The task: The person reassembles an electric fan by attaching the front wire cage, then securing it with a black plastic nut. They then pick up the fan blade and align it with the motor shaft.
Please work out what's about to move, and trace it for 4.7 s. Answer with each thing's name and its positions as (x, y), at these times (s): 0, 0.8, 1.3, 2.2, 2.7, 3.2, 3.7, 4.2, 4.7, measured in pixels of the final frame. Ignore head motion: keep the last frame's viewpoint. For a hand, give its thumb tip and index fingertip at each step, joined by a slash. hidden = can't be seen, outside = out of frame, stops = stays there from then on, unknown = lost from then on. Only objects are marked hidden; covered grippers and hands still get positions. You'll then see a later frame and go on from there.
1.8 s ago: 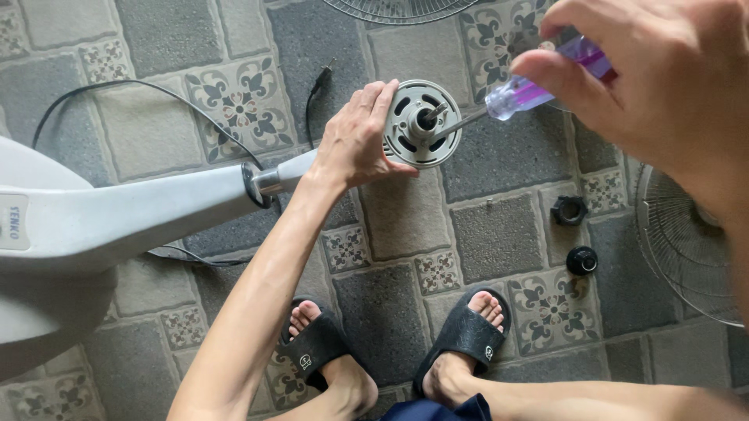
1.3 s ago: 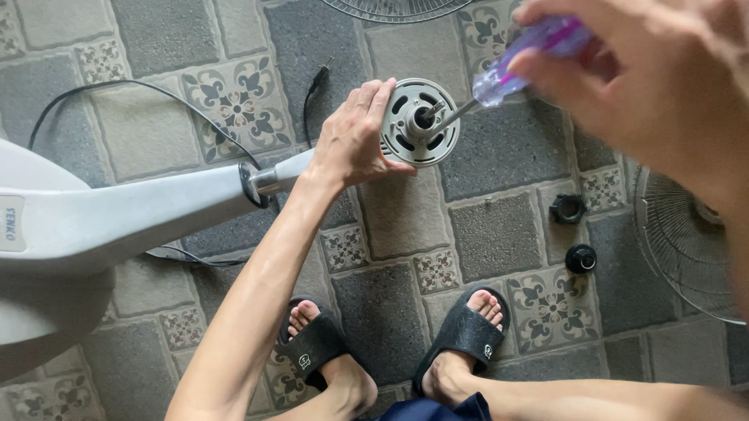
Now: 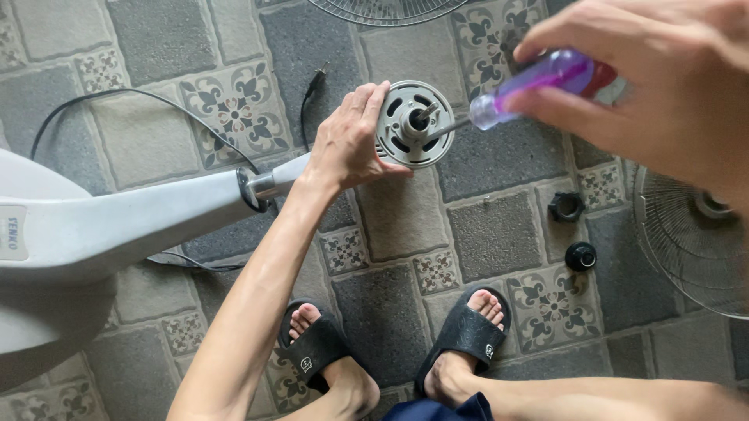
purple-handled screwdriver: (515, 96) (512, 95) (512, 87) (505, 80) (507, 90) (582, 84) (660, 120) (679, 121) (638, 89)
small metal screw: (485, 202) (485, 202) (485, 202) (485, 202) (485, 202) (485, 202) (468, 191) (448, 177) (423, 160)
left hand: (406, 178)/(380, 78) (406, 178)/(379, 80) (407, 179)/(380, 79) (403, 179)/(377, 78) (403, 179)/(375, 76) (407, 178)/(379, 74) (470, 205)/(475, 201) (499, 226)/(499, 220) (405, 170)/(415, 154)
right hand: (517, 94)/(519, 57) (525, 111)/(532, 61) (511, 106)/(555, 71) (501, 96)/(518, 38) (510, 106)/(528, 58) (579, 82)/(592, 46) (711, 100)/(715, 88) (688, 102)/(695, 88) (677, 79)/(684, 63)

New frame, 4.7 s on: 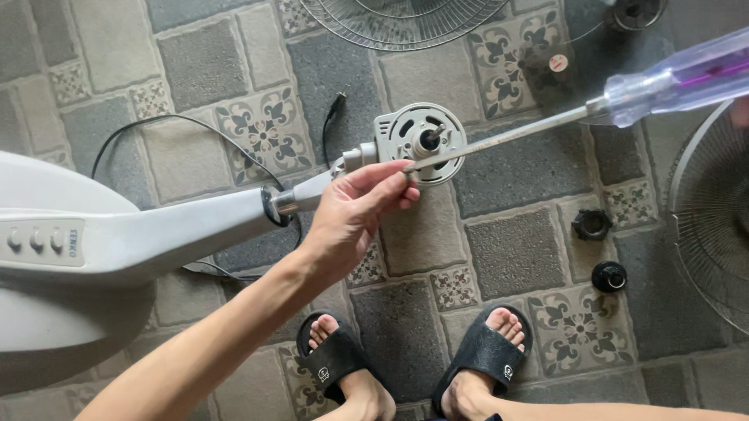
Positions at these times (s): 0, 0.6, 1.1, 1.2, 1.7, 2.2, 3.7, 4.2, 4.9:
purple-handled screwdriver: (638, 96) (638, 107) (619, 131) (614, 124) (613, 77) (522, 86) (467, 79) (459, 73) (464, 81)
small metal screw: (408, 171) (402, 176) (397, 177) (395, 175) (415, 129) (408, 144) (407, 149) (403, 150) (402, 152)
left hand: (395, 181)/(407, 166) (389, 181)/(404, 168) (388, 178)/(403, 168) (385, 177)/(400, 167) (382, 158)/(389, 131) (404, 179)/(388, 103) (420, 186)/(383, 104) (420, 188)/(380, 102) (415, 180)/(383, 101)
right hand: (676, 85)/(686, 68) (666, 80)/(674, 62) (658, 80)/(666, 61) (657, 78)/(664, 56) (644, 64)/(651, 41) (544, 82)/(553, 46) (491, 68)/(511, 55) (474, 69)/(501, 49) (485, 75)/(501, 60)

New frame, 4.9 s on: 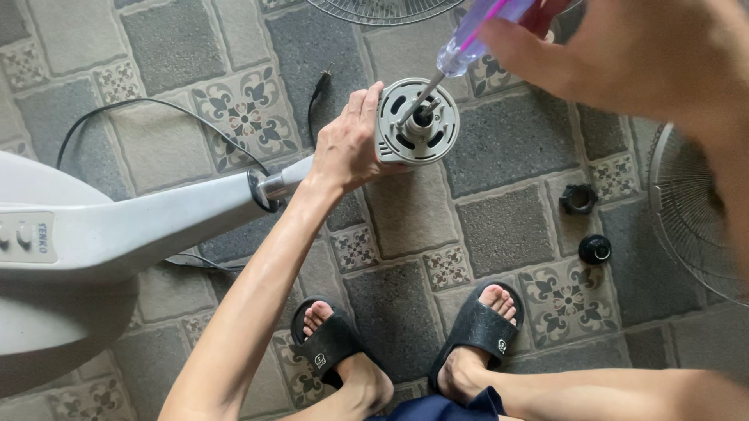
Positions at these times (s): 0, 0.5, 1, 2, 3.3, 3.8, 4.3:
purple-handled screwdriver: (466, 47) (470, 45) (472, 47) (471, 51) (474, 45) (478, 61) (466, 61)
small metal screw: (399, 126) (394, 125) (378, 128) (379, 129) (390, 130) (387, 131) (384, 132)
left hand: (405, 160)/(370, 77) (406, 161)/(367, 79) (401, 170)/(366, 83) (402, 162)/(366, 79) (403, 156)/(368, 83) (382, 140)/(370, 81) (378, 140)/(367, 80)
right hand: (489, 39)/(504, 23) (513, 43)/(500, 25) (490, 33)/outside (482, 62)/(471, 14) (496, 66)/(516, 14) (500, 73)/(492, 18) (489, 68)/(489, 22)

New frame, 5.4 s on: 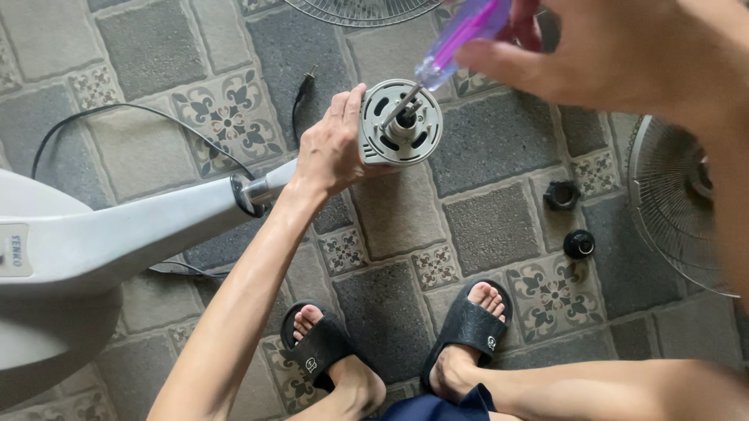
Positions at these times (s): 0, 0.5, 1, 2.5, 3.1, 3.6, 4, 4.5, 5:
right hand: (456, 62)/(474, 25) (455, 57)/(488, 30) (452, 51)/(485, 34) (471, 51)/(526, 33) (466, 58)/(492, 34) (458, 68)/(472, 33) (455, 73)/(489, 28) (454, 68)/(505, 30) (448, 67)/(486, 28)

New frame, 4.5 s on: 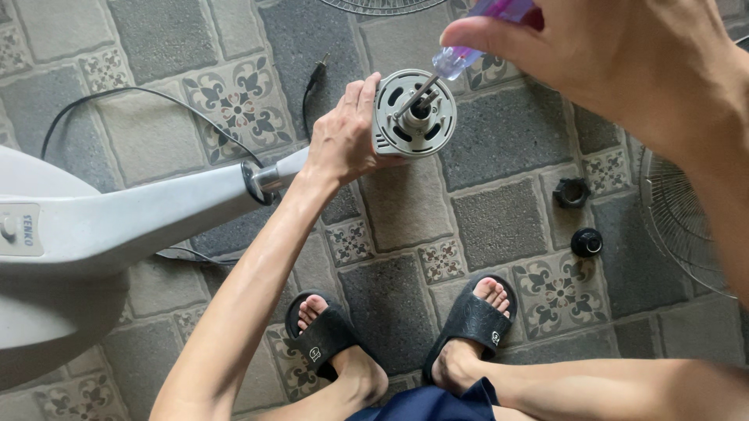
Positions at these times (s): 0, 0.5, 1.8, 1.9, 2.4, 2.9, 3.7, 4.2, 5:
purple-handled screwdriver: (461, 53) (463, 51) (536, 66) (531, 70) (521, 73) (519, 68) (523, 56) (514, 63) (498, 65)
left hand: (405, 157)/(366, 71) (406, 155)/(367, 71) (405, 160)/(365, 74) (406, 161)/(364, 73) (402, 156)/(365, 74) (391, 144)/(364, 73) (405, 158)/(364, 75) stops
right hand: (473, 54)/(526, 15) (468, 52)/(507, 12) (573, 47)/(572, 27) (565, 54)/(566, 31) (534, 63)/(539, 32) (545, 60)/(541, 35) (560, 39)/(545, 29) (555, 58)/(533, 47) (536, 69)/(519, 39)

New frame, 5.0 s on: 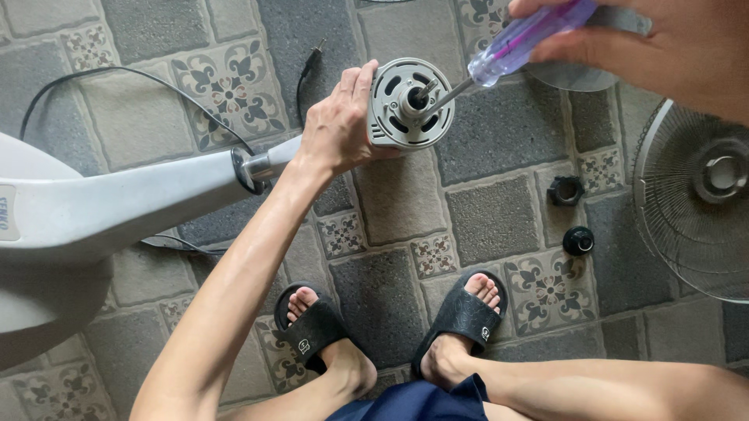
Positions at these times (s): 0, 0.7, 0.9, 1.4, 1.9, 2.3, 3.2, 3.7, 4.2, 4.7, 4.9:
purple-handled screwdriver: (506, 54) (500, 53) (502, 54) (550, 45) (548, 47) (522, 60) (504, 67) (499, 58) outside (506, 17) (505, 16)
left hand: (399, 145)/(362, 58) (398, 162)/(363, 52) (409, 160)/(364, 54) (408, 168)/(372, 56) (403, 160)/(383, 59) (392, 157)/(383, 60) (393, 153)/(384, 58) (401, 159)/(383, 57) stops
right hand: (544, 60)/(528, 27) (513, 43)/(536, 22) (526, 48)/(526, 17) (556, 36)/(552, 6) (568, 40)/(564, 14) (540, 60)/(545, 28) (541, 77)/(511, 53) (533, 67)/(510, 38) (583, 13)/outside (537, 21)/outside (541, 16)/outside

